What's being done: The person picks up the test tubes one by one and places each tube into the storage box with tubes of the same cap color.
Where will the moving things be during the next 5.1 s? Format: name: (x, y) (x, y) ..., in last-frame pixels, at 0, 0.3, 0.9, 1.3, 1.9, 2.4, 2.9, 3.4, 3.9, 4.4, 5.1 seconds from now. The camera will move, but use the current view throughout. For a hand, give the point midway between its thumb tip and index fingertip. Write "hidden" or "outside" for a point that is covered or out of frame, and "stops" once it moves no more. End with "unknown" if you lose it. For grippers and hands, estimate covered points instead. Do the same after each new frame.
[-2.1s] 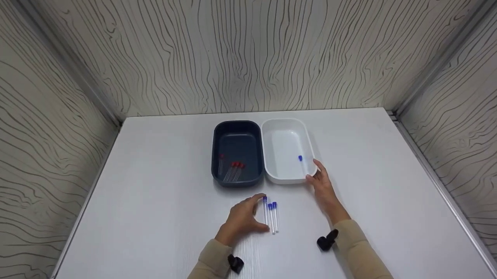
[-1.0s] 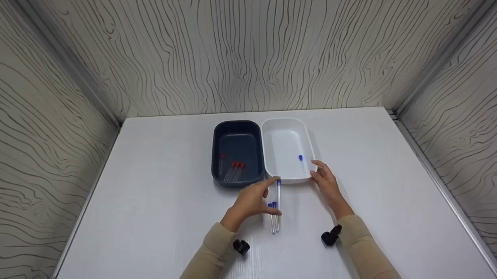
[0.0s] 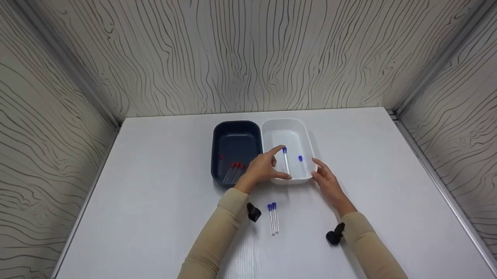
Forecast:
blue-capped test tube: (287, 162) (290, 158) (295, 158) (296, 163) (294, 167) stops
left hand: (294, 169) (297, 165) (302, 165) (302, 170) (301, 172) (304, 170) (307, 170) (302, 190) (292, 206) (282, 217) (277, 223)

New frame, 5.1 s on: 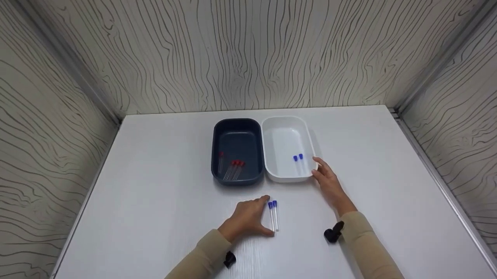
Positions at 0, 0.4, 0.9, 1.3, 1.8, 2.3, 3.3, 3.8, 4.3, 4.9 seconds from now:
blue-capped test tube: (272, 217) (272, 217) (271, 216) (269, 214) (270, 208) (272, 202) (282, 181) (287, 172) (291, 164) (292, 158)
left hand: (277, 221) (278, 222) (277, 222) (276, 220) (277, 214) (279, 208) (289, 187) (294, 179) (297, 170) (299, 165)

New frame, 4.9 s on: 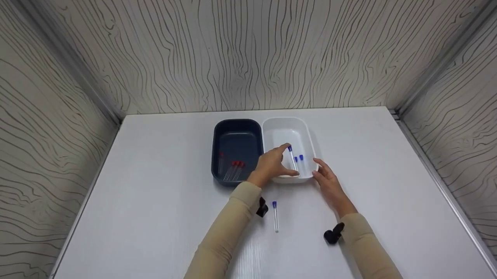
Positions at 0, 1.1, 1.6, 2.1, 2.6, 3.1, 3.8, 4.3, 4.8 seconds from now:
left hand: (300, 166) (301, 170) (300, 171) (300, 171) (301, 168) (302, 172) (297, 191) (292, 207) (288, 218)

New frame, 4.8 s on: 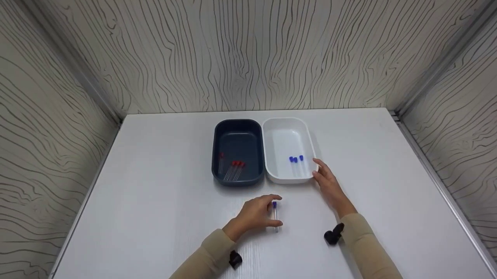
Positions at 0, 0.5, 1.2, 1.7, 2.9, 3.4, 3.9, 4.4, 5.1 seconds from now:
blue-capped test tube: (276, 216) (276, 216) (276, 216) (276, 216) (281, 212) (282, 205) (279, 196) (285, 184) (290, 175)
left hand: (287, 218) (285, 221) (282, 221) (282, 222) (288, 218) (289, 212) (287, 203) (292, 191) (297, 182)

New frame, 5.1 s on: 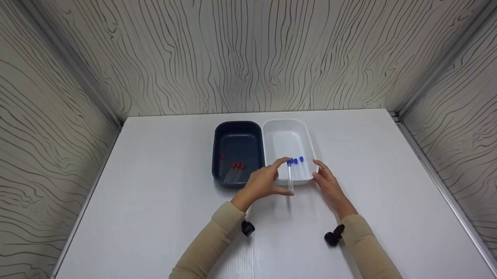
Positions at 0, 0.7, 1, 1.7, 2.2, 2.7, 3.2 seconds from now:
blue-capped test tube: (290, 176) (289, 166) (291, 164) (292, 160) (293, 161) (294, 164) (295, 166)
left hand: (297, 183) (297, 173) (297, 171) (299, 167) (300, 168) (301, 170) (301, 172)

